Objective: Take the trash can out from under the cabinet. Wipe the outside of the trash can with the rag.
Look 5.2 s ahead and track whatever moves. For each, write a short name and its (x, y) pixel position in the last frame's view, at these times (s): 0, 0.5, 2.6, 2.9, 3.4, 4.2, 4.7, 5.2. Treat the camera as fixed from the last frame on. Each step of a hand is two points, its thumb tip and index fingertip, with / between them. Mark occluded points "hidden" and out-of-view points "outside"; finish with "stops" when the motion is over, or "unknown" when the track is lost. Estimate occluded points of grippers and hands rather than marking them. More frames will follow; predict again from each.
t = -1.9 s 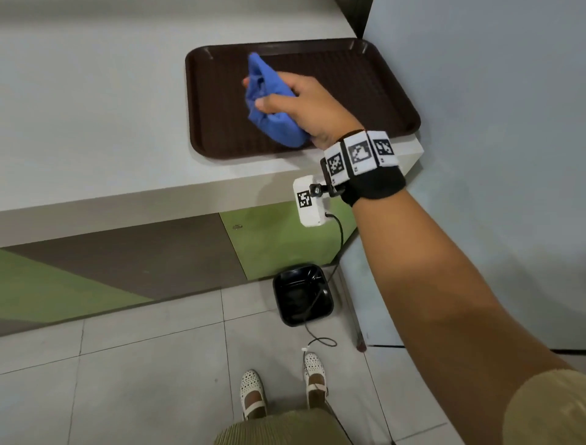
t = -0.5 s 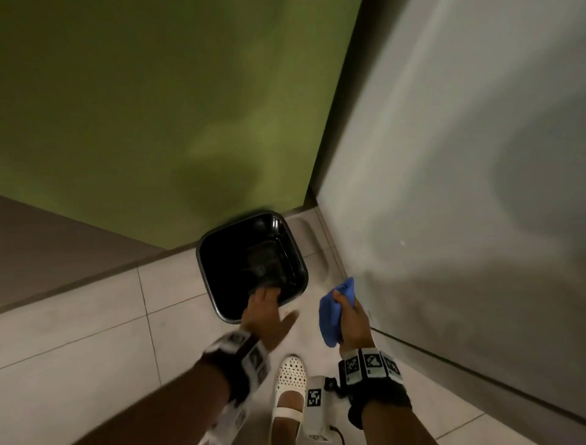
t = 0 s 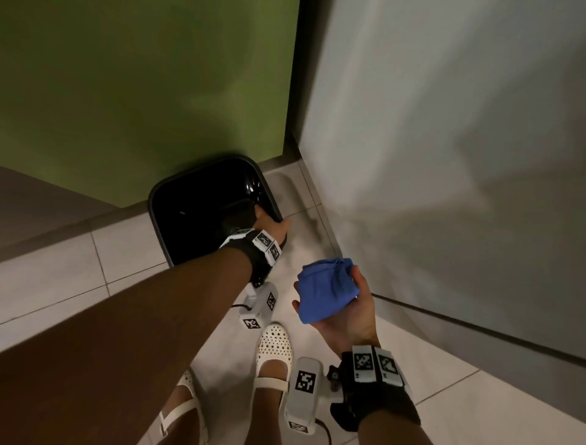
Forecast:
blue rag: (326, 289) (305, 288) (240, 252) (290, 233) (217, 259) (230, 259) (211, 221) (262, 215)
black plastic trash can: (214, 214) (245, 223) (246, 239) (245, 237) (240, 241) (236, 238) (228, 231) (222, 233)
left hand: (288, 222)/(256, 209) (227, 225)/(228, 213) (189, 238)/(208, 246) (195, 235)/(213, 242) (182, 243)/(203, 245) (178, 233)/(194, 242) (184, 237)/(194, 232) (179, 237)/(188, 230)
right hand: (360, 283)/(322, 262) (318, 271)/(302, 271) (223, 269)/(238, 247) (278, 247)/(294, 223) (190, 282)/(204, 264) (203, 278)/(221, 253) (191, 234)/(203, 205) (252, 219)/(265, 200)

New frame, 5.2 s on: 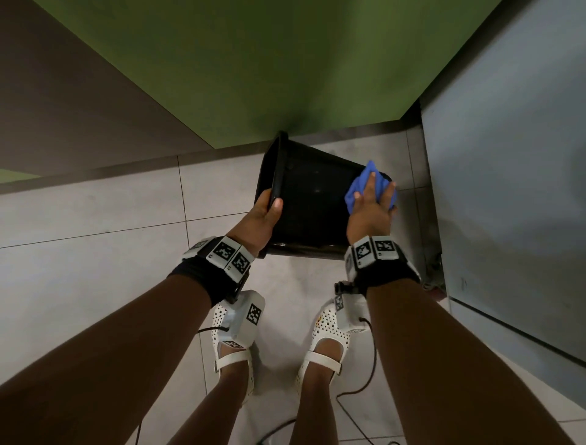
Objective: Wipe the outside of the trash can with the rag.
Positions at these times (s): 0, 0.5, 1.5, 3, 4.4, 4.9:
blue rag: (368, 188) (344, 228) (306, 185) (312, 208) (393, 248) (323, 220)
black plastic trash can: (320, 199) (318, 206) (325, 211) (308, 213) (323, 203) (322, 202)
left hand: (285, 195)/(288, 188) (264, 196)/(272, 198) (273, 205)/(280, 197) (294, 137)/(298, 183) (301, 165)/(315, 203) (268, 176)/(299, 197)
right hand: (357, 190)/(374, 171) (330, 243)/(347, 210) (285, 196)/(296, 164) (302, 216)/(300, 199) (390, 242)/(398, 234) (306, 226)/(315, 208)

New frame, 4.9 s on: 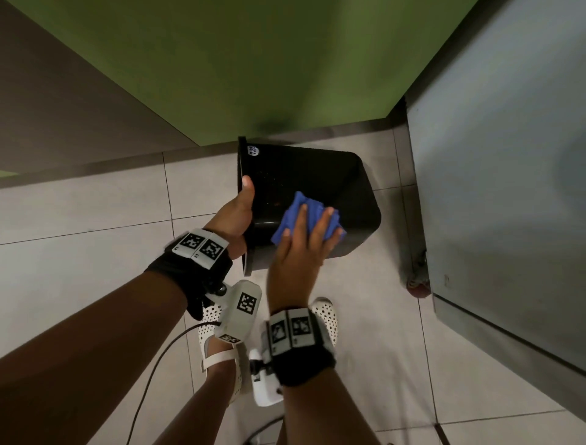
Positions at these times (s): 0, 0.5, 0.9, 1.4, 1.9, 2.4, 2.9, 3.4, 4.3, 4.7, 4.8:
blue rag: (307, 219) (299, 213) (363, 206) (282, 212) (285, 190) (332, 182) (327, 197) (269, 190) (278, 178) (284, 176) (287, 177)
black plastic trash can: (306, 201) (308, 193) (304, 198) (303, 196) (299, 187) (292, 188) (292, 191) (294, 192) stops
left hand: (251, 174)/(283, 196) (261, 179)/(283, 192) (259, 179)/(271, 192) (250, 185)/(279, 201) (250, 177)/(272, 181) (249, 172)/(262, 185) (241, 162)/(263, 181) (241, 170)/(268, 179) (250, 170)/(264, 172) stops
right hand: (289, 225)/(299, 206) (281, 222)/(288, 204) (355, 209)/(370, 193) (251, 228)/(260, 209) (257, 206)/(266, 178) (315, 189)/(332, 163) (325, 195)/(334, 179) (248, 205)/(259, 180) (253, 191)/(261, 164) (255, 180)/(275, 158) (261, 188)/(279, 163)

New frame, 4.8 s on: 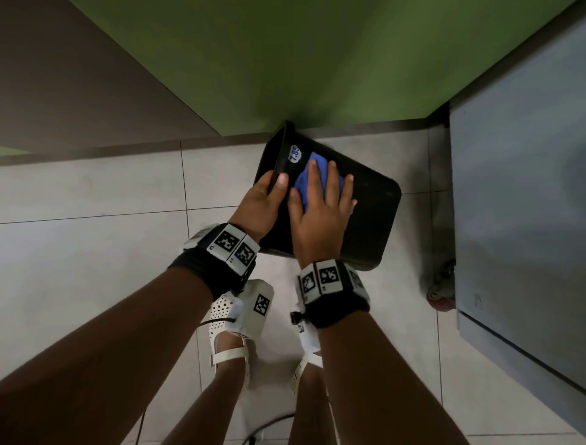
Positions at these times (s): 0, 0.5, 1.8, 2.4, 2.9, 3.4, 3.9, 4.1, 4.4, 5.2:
blue rag: (320, 180) (378, 211) (379, 191) (344, 212) (393, 232) (309, 216) (330, 196) (364, 200) (372, 211) (305, 178)
black plastic trash can: (327, 199) (319, 202) (338, 211) (337, 205) (322, 211) (325, 192) (322, 196) stops
left hand: (284, 172)/(293, 173) (271, 172)/(283, 175) (302, 148)/(311, 176) (301, 169)/(319, 204) (294, 198)/(306, 213) (272, 170)/(304, 200) (281, 175)/(286, 188) (281, 174)/(290, 187) (269, 164)/(281, 184) (272, 176)/(291, 187)
right hand: (292, 190)/(312, 163) (367, 210)/(395, 196) (376, 194)/(381, 176) (332, 211)/(342, 191) (400, 227)/(396, 218) (282, 224)/(287, 204) (316, 198)/(327, 171) (357, 205)/(373, 179) (367, 210)/(387, 194) (277, 185)/(284, 153)

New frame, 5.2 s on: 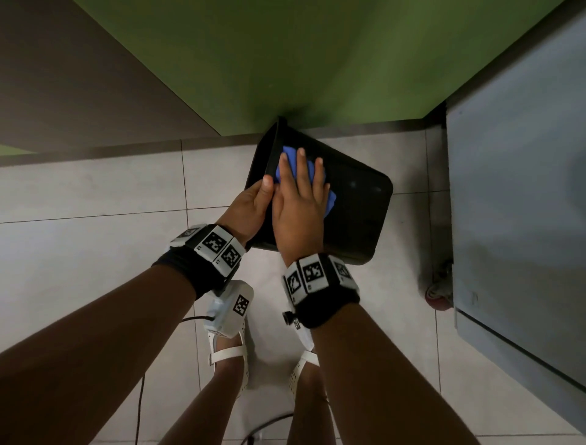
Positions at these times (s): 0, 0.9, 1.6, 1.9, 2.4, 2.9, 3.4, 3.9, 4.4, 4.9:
blue rag: (303, 176) (369, 215) (327, 217) (313, 182) (387, 197) (347, 183) (378, 209) (314, 235) (304, 200) (331, 208)
black plastic trash can: (320, 195) (318, 203) (317, 214) (324, 207) (318, 209) (314, 205) (318, 198) (323, 204) (326, 204) (325, 214)
left hand: (271, 174)/(289, 185) (297, 153)/(301, 176) (266, 142)/(274, 168) (283, 150)/(298, 181) (291, 162)/(300, 190) (290, 169)/(282, 210) (304, 191)/(299, 229) (284, 166)/(294, 179) (264, 178)/(286, 186) (271, 197)/(282, 204)
right hand: (276, 183)/(282, 152) (359, 218)/(375, 202) (312, 225)/(323, 200) (290, 193)/(297, 164) (397, 195)/(387, 193) (358, 175)/(350, 170) (393, 200)/(390, 186) (295, 236)/(304, 217) (277, 203)/(284, 179) (313, 207)/(324, 178)

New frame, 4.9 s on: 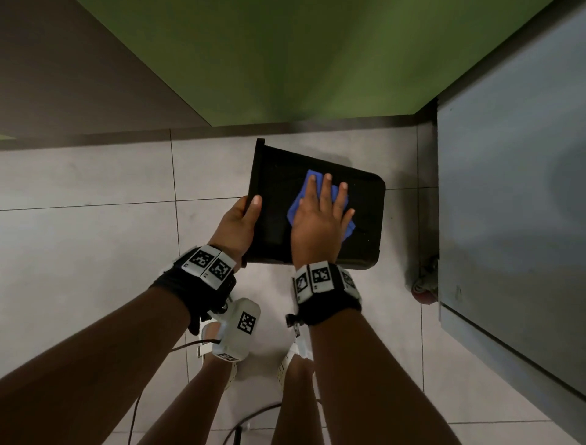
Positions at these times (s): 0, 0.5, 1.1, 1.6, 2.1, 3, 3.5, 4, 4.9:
blue rag: (320, 202) (311, 213) (301, 227) (298, 183) (294, 181) (315, 186) (328, 188) (330, 197) (374, 201)
black plastic trash can: (315, 207) (314, 202) (318, 205) (312, 204) (309, 210) (300, 218) (304, 211) (297, 217) (305, 214)
left hand: (261, 189)/(271, 197) (259, 178)/(270, 186) (262, 185)/(275, 194) (253, 183)/(271, 197) (259, 195)/(265, 203) (271, 135)/(272, 164) (248, 152)/(271, 181) (233, 163)/(261, 189) (247, 148)/(266, 181)

